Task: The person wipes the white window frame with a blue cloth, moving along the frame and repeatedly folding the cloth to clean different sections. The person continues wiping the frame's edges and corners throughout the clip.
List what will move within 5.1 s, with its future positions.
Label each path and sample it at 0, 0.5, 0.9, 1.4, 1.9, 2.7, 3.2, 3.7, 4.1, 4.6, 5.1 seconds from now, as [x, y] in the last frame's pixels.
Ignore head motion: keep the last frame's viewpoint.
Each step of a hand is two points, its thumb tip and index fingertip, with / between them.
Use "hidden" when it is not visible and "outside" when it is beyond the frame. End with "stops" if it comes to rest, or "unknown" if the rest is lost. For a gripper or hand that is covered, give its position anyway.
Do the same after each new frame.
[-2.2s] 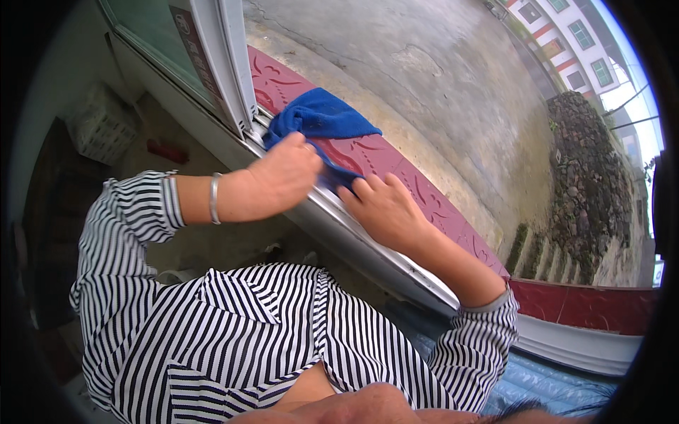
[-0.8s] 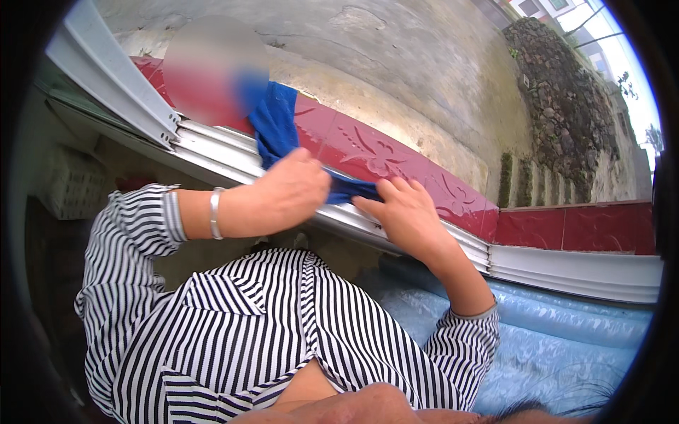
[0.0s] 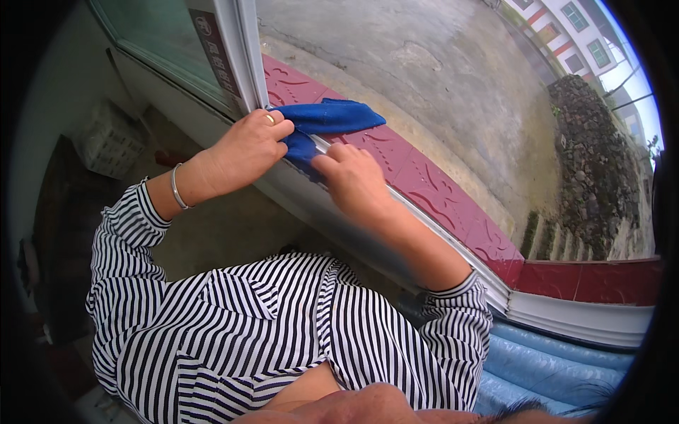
blue cloth: [316, 122] [333, 128] [396, 184] [417, 194] [331, 171] [278, 170] [311, 179] [307, 175] [313, 161] [356, 166] [415, 196]
left hand: [276, 156]/[273, 154] [304, 175]/[303, 176] [427, 255]/[423, 253] [404, 146]/[415, 134] [280, 146]/[290, 123] [256, 151]/[240, 154] [250, 136]/[239, 122] [237, 155]/[239, 151] [242, 140]/[244, 134] [267, 142]/[272, 134] [326, 140]/[334, 134]
right hand: [331, 176]/[320, 165] [392, 193]/[382, 181] [478, 242]/[477, 231] [459, 235]/[461, 235] [303, 128]/[313, 100] [272, 179]/[270, 152] [304, 132]/[295, 149] [273, 146]/[262, 151] [312, 150]/[285, 154] [373, 214]/[354, 213] [457, 247]/[454, 248]

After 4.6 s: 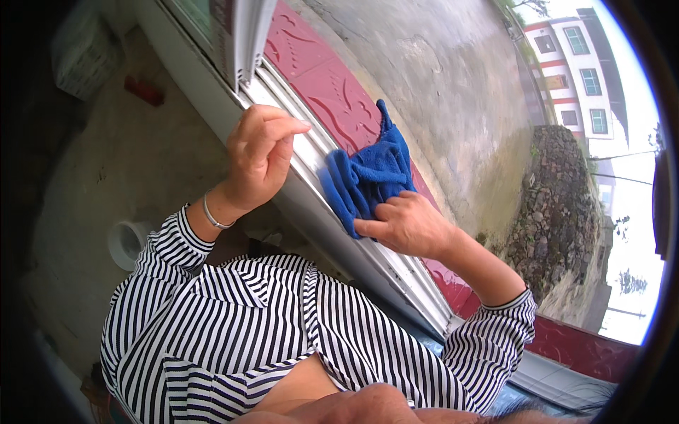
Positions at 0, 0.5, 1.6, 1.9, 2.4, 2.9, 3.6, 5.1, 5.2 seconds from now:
blue cloth: [371, 175] [405, 209] [437, 204] [453, 239] [457, 231] [480, 153] [521, 218] [442, 213] [442, 207]
left hand: [291, 130]/[305, 125] [358, 144]/[372, 143] [416, 230]/[423, 239] [437, 251]/[441, 260] [461, 267]/[463, 267] [504, 144]/[499, 135] [580, 179]/[577, 194] [456, 179]/[453, 179] [457, 172]/[453, 172]
right hand: [378, 229]/[358, 225] [436, 266]/[432, 266] [488, 288]/[487, 281] [481, 310]/[481, 305] [476, 310]/[477, 306] [482, 298]/[483, 293] [482, 217]/[501, 216] [446, 281]/[445, 275] [444, 280]/[444, 274]

